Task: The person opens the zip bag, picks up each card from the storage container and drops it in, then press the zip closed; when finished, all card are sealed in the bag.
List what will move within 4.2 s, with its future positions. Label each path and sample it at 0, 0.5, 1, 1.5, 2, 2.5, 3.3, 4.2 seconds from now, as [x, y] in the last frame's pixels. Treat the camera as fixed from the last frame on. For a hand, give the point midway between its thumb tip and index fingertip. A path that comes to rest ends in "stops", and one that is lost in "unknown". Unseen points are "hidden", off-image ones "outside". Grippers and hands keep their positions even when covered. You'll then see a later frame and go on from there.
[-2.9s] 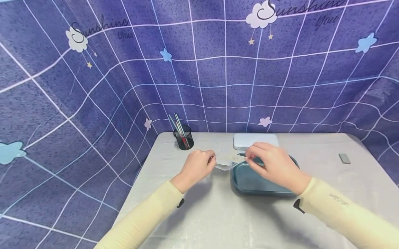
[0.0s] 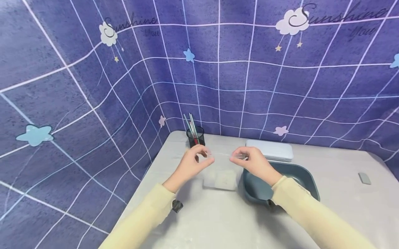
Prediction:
right hand: [226, 159] [227, 160] [226, 157] [214, 156] [215, 156] [224, 156] [235, 156] [237, 163]

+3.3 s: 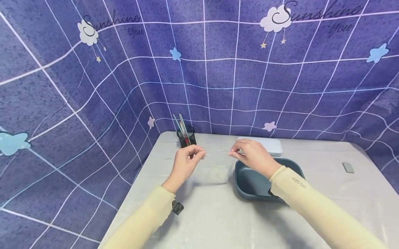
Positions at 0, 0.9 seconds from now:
left hand: [201, 152] [197, 160]

